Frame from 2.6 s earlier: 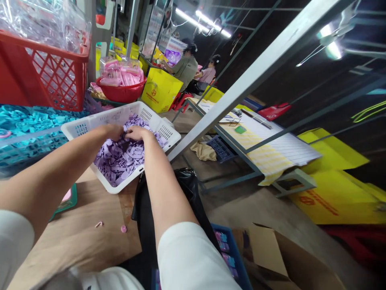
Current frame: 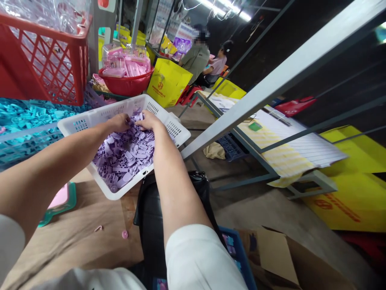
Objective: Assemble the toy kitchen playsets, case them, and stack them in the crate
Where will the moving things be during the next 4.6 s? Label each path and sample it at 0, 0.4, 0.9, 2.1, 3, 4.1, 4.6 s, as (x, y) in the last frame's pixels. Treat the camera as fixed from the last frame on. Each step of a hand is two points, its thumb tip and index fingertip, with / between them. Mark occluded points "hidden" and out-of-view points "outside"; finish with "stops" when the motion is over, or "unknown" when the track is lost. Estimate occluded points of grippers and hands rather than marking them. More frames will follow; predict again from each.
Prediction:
handful of purple plastic parts: hidden (131, 128) (129, 115) (68, 231) stops
left hand: (128, 127)/(130, 122) (131, 135)/(134, 126) (122, 133)/(125, 123) (33, 287)/(16, 246) (20, 278)/(28, 258) (39, 208)/(50, 211) (45, 201)/(58, 186)
right hand: (133, 124)/(135, 118) (137, 124)/(136, 119) (136, 114)/(138, 113) (93, 222)/(95, 205) (77, 232)/(69, 233) (55, 181)/(59, 178) (56, 182)/(59, 178)

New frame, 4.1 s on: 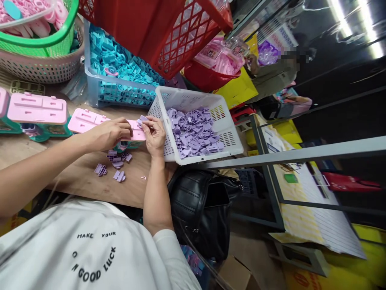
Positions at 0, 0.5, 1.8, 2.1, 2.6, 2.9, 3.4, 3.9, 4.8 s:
purple plastic toy part: (143, 121) (141, 118) (142, 120) (136, 127) stops
purple plastic toy part: hidden hidden hidden hidden hidden hidden hidden (101, 142) (48, 106)
left hand: (126, 137)/(128, 142) (129, 134)/(140, 128) (128, 136)/(139, 131) (118, 128)/(132, 118) (101, 118)/(99, 118) (102, 123)/(98, 122) (101, 122)/(97, 112) (93, 156)/(97, 140) (52, 110)/(49, 107)
right hand: (143, 124)/(140, 123) (142, 124)/(139, 123) (142, 127)/(138, 127) (131, 161)/(127, 159) (103, 114)/(103, 118) (105, 116)/(103, 120) (105, 126)/(105, 122) (92, 142)/(95, 140) (53, 107)/(47, 109)

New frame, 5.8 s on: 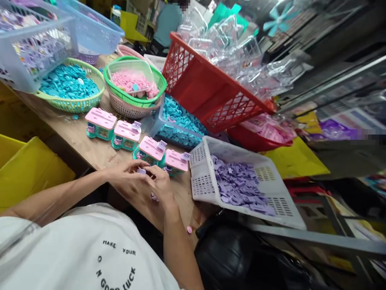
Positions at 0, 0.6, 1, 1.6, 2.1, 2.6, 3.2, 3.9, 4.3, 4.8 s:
handful of purple plastic parts: (154, 196) (154, 196) (154, 196) (156, 194) (158, 192) (160, 192) (163, 191) (166, 189) stops
purple plastic toy part: (142, 171) (110, 118) (109, 117) (109, 112) (110, 109) stops
left hand: (145, 176)/(150, 167) (105, 115)/(105, 115) (108, 117)/(108, 117) (108, 116)/(107, 114) (127, 156)/(129, 152) (151, 180)/(158, 178) (174, 124)/(174, 124) (181, 96)/(180, 96) unknown
right hand: (144, 172)/(139, 169) (116, 119)/(108, 116) (111, 114)/(106, 113) (109, 113)/(106, 113) (155, 182)/(159, 175) (158, 181)/(157, 166) (160, 182)/(163, 181) (184, 114)/(187, 112) (188, 105)/(192, 96) (191, 98)/(192, 98)

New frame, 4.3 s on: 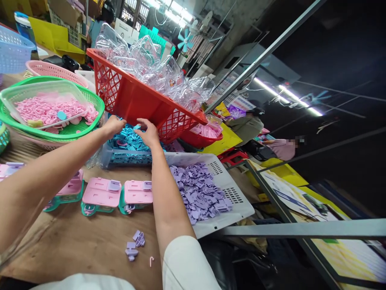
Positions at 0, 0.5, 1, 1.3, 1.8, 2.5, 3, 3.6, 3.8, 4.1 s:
teal plastic toy part: hidden hidden hidden hidden hidden hidden hidden hidden (140, 131) (153, 216)
handful of teal plastic parts: hidden (126, 125) (123, 126) (125, 125) (126, 125) (126, 124) (124, 121) (125, 122) (126, 122) (138, 176)
right hand: (134, 130)/(136, 120) (135, 124)/(136, 122) (137, 140)/(136, 131) (130, 130)/(131, 131) (139, 139)/(140, 136) (131, 127)/(131, 131) unknown

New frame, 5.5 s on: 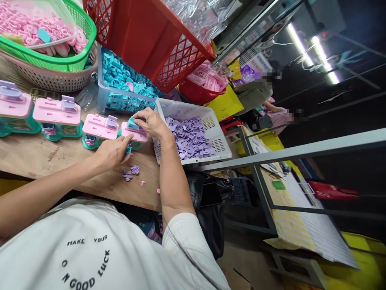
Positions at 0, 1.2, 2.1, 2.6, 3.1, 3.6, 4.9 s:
teal plastic toy part: hidden (110, 144) (92, 130) (97, 137) (101, 143) (93, 114) (97, 121)
handful of teal plastic parts: (128, 149) (101, 153) (82, 136) (105, 159) (92, 142) (79, 101) hidden
left hand: (129, 153)/(130, 136) (111, 136)/(110, 146) (94, 142)/(96, 123) (104, 164)/(104, 156) (102, 149)/(89, 144) (96, 110)/(85, 112) (96, 118)/(93, 117)
right hand: (134, 120)/(131, 121) (109, 150)/(105, 137) (94, 123)/(92, 126) (118, 161)/(117, 157) (89, 156)/(87, 140) (93, 122)/(88, 113) (99, 120)/(98, 118)

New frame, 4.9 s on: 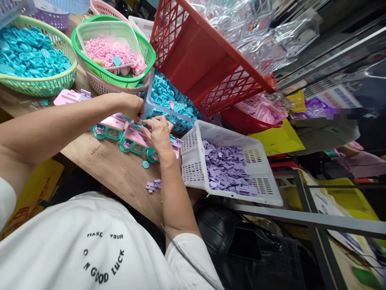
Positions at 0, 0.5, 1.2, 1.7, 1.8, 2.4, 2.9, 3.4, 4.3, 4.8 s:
teal plastic toy part: hidden hidden (105, 134) (108, 112) (107, 111) (107, 111) hidden hidden hidden hidden
handful of teal plastic parts: hidden hidden (97, 127) (108, 99) (108, 98) (89, 94) (68, 88) (58, 76) (80, 98) (76, 97)
left hand: (138, 124)/(136, 122) (140, 118)/(139, 108) (106, 133)/(102, 125) (103, 108)/(107, 104) (105, 109)/(107, 106) (104, 108)/(106, 106) (60, 76)/(68, 86) (56, 83)/(55, 79) (72, 98)/(72, 98) (69, 98)/(62, 97)
right hand: (140, 126)/(139, 124) (136, 128)/(139, 117) (107, 134)/(102, 125) (110, 111)/(108, 107) (111, 112)/(109, 111) (111, 113)/(107, 109) (56, 84)/(64, 86) (42, 69)/(56, 79) (75, 103)/(71, 98) (68, 104)/(67, 94)

